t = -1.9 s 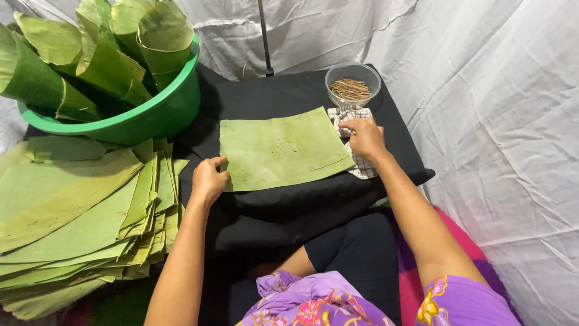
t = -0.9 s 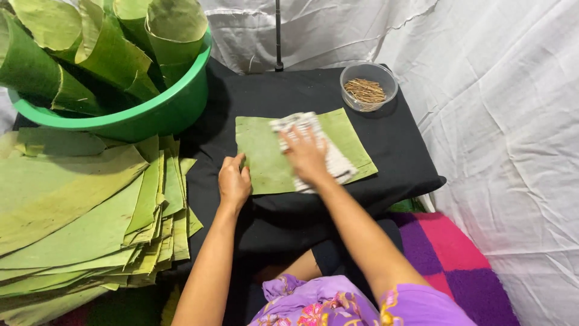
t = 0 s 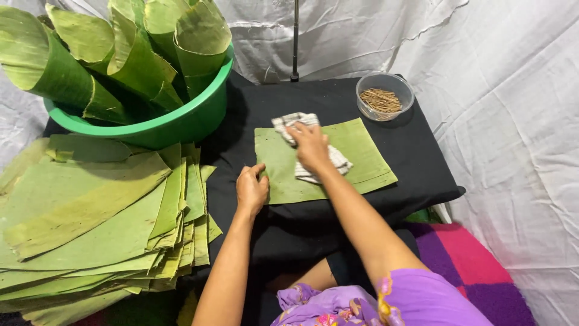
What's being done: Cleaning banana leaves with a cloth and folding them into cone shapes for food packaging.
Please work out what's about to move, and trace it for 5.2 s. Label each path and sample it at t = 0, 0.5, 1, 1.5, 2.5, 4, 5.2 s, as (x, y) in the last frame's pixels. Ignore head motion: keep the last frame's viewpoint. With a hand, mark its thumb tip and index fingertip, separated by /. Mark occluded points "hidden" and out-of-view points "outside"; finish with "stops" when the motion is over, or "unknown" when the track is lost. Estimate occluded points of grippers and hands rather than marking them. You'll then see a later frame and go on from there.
green banana leaf sheet: (321, 163) (313, 160) (314, 163) (306, 161) (312, 163) stops
white checkered cloth: (311, 148) (327, 151) (337, 161) (320, 149) (315, 157) (368, 155) (363, 150)
right hand: (302, 145)/(286, 129) (302, 143)/(286, 132) (322, 161)/(308, 142) (288, 148)/(278, 140) (297, 163)/(279, 137) (361, 147)/(347, 135) (348, 146)/(338, 126)

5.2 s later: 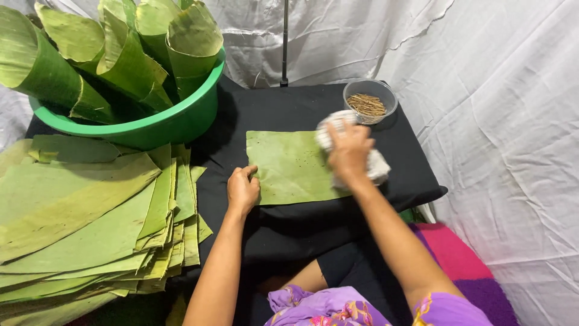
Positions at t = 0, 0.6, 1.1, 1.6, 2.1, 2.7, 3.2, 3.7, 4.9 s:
green banana leaf sheet: (306, 167) (307, 165) (307, 162) (307, 166) (311, 165) (309, 165) (310, 163) (304, 122) (306, 164)
white checkered cloth: (352, 150) (355, 160) (287, 169) (356, 153) (279, 179) (368, 155) (415, 164) (415, 164) (281, 170)
left hand: (254, 181)/(257, 170) (254, 180)/(257, 169) (255, 180)/(254, 173) (256, 179)/(256, 169) (256, 180)/(255, 171) (257, 179)/(257, 167) (255, 172)/(246, 156) (251, 146)/(248, 132) (256, 174)/(250, 156)
right hand: (338, 148)/(327, 129) (343, 161)/(333, 144) (270, 166)/(255, 157) (352, 147)/(340, 138) (269, 176)/(254, 162) (364, 153)/(351, 140) (366, 142)/(361, 132) (377, 117)/(380, 110) (255, 168)/(246, 146)

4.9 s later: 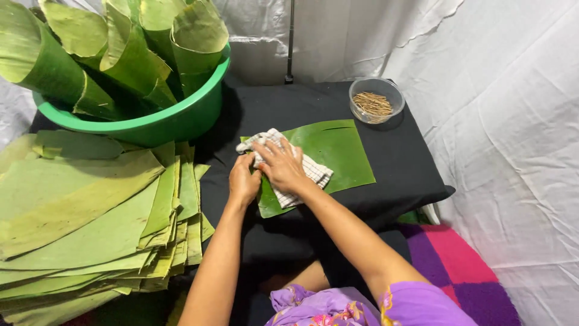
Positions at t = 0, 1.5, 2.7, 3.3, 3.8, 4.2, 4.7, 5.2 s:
white checkered cloth: (288, 168) (354, 147) (307, 173) (308, 156) (350, 151) (306, 174) (366, 164) (296, 157)
right hand: (261, 165)/(252, 144) (334, 145)/(328, 125) (299, 168)/(279, 155) (297, 166)/(281, 138) (342, 147)/(329, 133) (287, 169)/(276, 156) (360, 161)/(345, 147) (284, 152)/(270, 143)

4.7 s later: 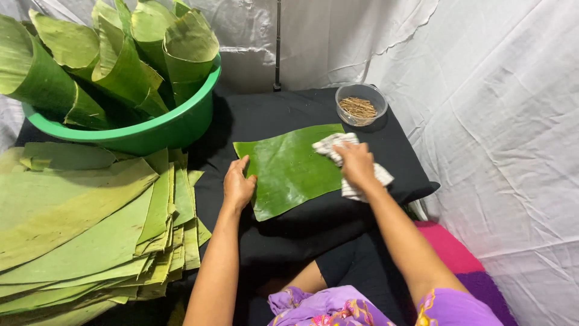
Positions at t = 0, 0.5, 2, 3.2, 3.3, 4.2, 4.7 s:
green banana leaf sheet: (300, 168) (305, 168) (306, 169) (299, 170) (299, 169) (297, 125) (318, 165)
white checkered cloth: (353, 165) (285, 161) (304, 164) (341, 165) (370, 163) (394, 160) (394, 160)
left hand: (255, 178)/(248, 156) (254, 182)/(247, 158) (254, 180)/(249, 159) (254, 180)/(249, 158) (253, 180)/(249, 158) (253, 163)/(215, 136) (264, 180)/(263, 169)
right hand: (348, 162)/(332, 150) (274, 157)/(259, 149) (293, 162)/(277, 147) (328, 157)/(316, 150) (358, 154)/(349, 141) (348, 118)/(351, 110) (360, 149)/(371, 142)

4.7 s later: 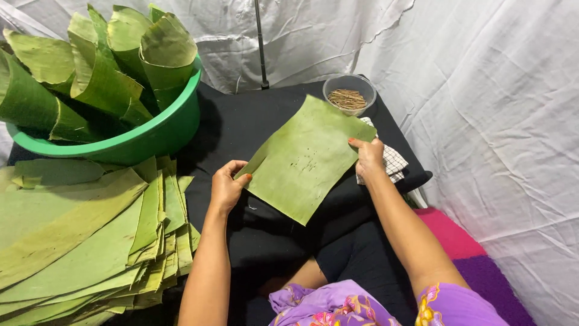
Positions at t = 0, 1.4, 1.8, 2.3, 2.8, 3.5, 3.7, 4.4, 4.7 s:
green banana leaf sheet: (306, 159) (306, 171) (301, 168) (295, 176) (285, 168) (282, 163) (284, 163) (291, 165) (294, 169)
left hand: (252, 178)/(250, 167) (269, 149)/(281, 139) (272, 150)/(277, 139) (266, 152)/(274, 143) (246, 156)/(254, 145) (245, 150)/(244, 143) (246, 150)/(246, 142) (252, 152)/(251, 144) (250, 155)/(251, 147)
right hand: (348, 141)/(359, 133) (349, 140)/(350, 130) (331, 139)/(336, 139) (318, 144)/(317, 140) (302, 157)/(301, 151) (316, 143)/(315, 135) (326, 133)/(322, 128) (318, 151)/(312, 140) (316, 159)/(311, 146)

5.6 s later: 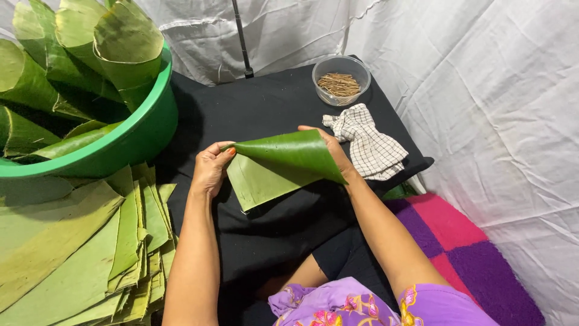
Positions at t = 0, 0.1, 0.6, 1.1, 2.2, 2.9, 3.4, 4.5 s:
green banana leaf sheet: (280, 165) (279, 163) (277, 164) (272, 148) (274, 155) (256, 119) (260, 130) (263, 103)
left hand: (233, 149)/(233, 144) (232, 148)/(232, 142) (229, 151)/(231, 146) (224, 149)/(220, 138) (262, 192)/(269, 164) (270, 178)/(260, 140) (266, 190)/(262, 170) (245, 153)/(239, 116)
right hand: (301, 156)/(298, 128) (304, 156)/(300, 137) (303, 152)/(302, 144) (348, 120)/(308, 121) (290, 119)/(271, 113) (271, 108)/(271, 92) (259, 109)/(255, 94) (239, 131)/(256, 114)

